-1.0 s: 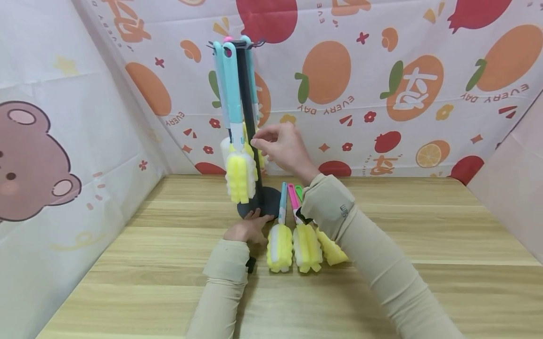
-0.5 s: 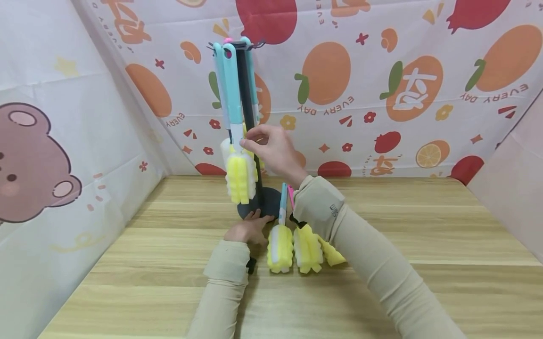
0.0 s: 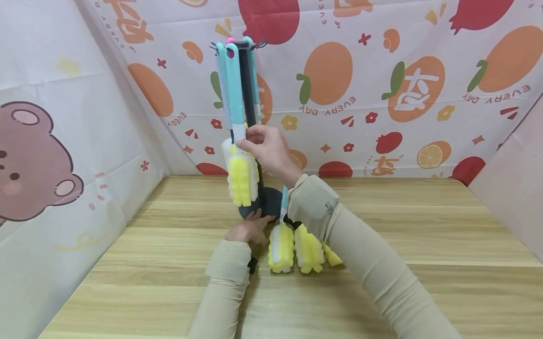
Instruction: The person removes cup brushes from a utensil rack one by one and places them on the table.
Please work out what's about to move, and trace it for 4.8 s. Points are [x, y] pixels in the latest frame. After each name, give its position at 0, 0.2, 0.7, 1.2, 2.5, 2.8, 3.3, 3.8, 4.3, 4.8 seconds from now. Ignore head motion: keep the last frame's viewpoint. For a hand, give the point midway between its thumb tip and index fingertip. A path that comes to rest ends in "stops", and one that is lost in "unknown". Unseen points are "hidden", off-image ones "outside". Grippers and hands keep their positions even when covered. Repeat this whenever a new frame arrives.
teal-handled yellow sponge brush: [239, 134] [245, 132] [257, 128] [252, 131] [252, 129] [253, 128] [254, 128] [255, 130] [257, 130] [264, 134]
right hand: [224, 139] [228, 137] [240, 134] [235, 137] [236, 134] [235, 134] [237, 135] [239, 137] [242, 138] [247, 141]

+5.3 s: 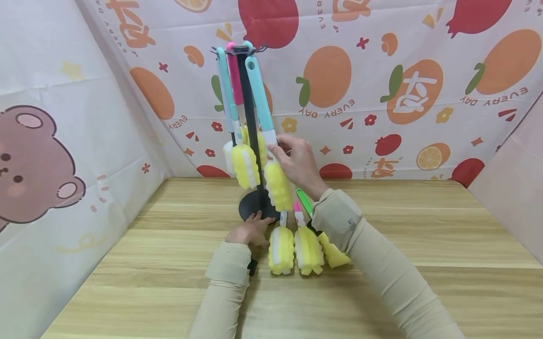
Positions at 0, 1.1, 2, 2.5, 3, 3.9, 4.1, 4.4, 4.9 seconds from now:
teal-handled yellow sponge brush: [270, 138] [281, 139] [291, 140] [297, 142] [302, 144] [310, 148] [313, 149] [315, 152] [320, 154]
right hand: [253, 146] [266, 146] [274, 147] [280, 149] [285, 150] [295, 152] [297, 153] [299, 156] [304, 159]

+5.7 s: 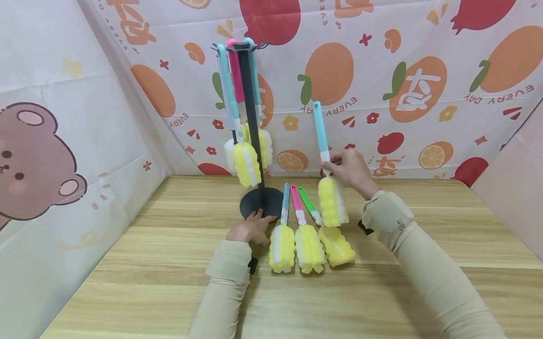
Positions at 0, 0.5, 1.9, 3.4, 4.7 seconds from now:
teal-handled yellow sponge brush: [326, 160] [329, 168] [334, 181] [340, 193] [338, 214]
right hand: [311, 165] [313, 171] [319, 181] [323, 193] [324, 211]

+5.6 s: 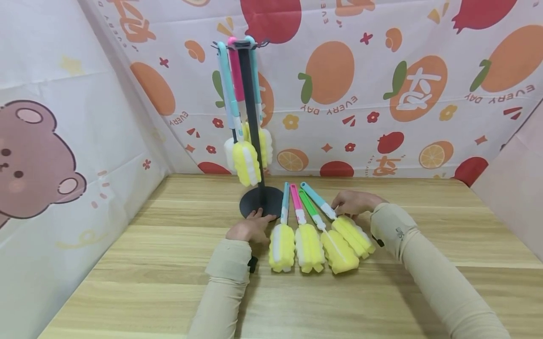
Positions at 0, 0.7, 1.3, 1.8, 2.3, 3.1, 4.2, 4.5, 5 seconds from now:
left hand: [258, 231] [258, 230] [257, 229] [258, 229] [258, 229] [256, 222] [253, 219] [255, 218] [249, 222]
right hand: [321, 215] [321, 213] [322, 207] [324, 191] [330, 186] [347, 180] [352, 177] stops

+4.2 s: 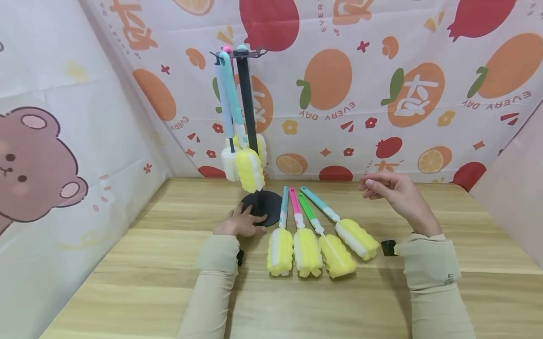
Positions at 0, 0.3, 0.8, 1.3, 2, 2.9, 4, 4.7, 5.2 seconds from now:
teal-handled yellow sponge brush: [241, 130] [242, 131] [246, 132] [255, 130] [265, 125] [263, 122] stops
left hand: [252, 223] [254, 222] [248, 226] [253, 218] [254, 216] [251, 223] [252, 226] [251, 234] [252, 224]
right hand: [350, 182] [349, 181] [352, 181] [352, 182] [351, 183] [351, 185] [316, 160] [306, 148] [301, 147]

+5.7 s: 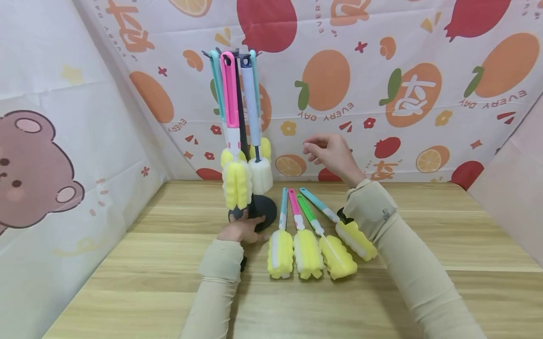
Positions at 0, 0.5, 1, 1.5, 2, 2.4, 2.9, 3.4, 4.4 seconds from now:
teal-handled yellow sponge brush: [260, 122] [260, 123] [260, 124] [260, 123] [260, 123] [260, 123] [260, 124] [265, 126] [272, 125]
right hand: [291, 145] [280, 139] [274, 132] [263, 128] [255, 125] [248, 124] [242, 124] [246, 131] [253, 133]

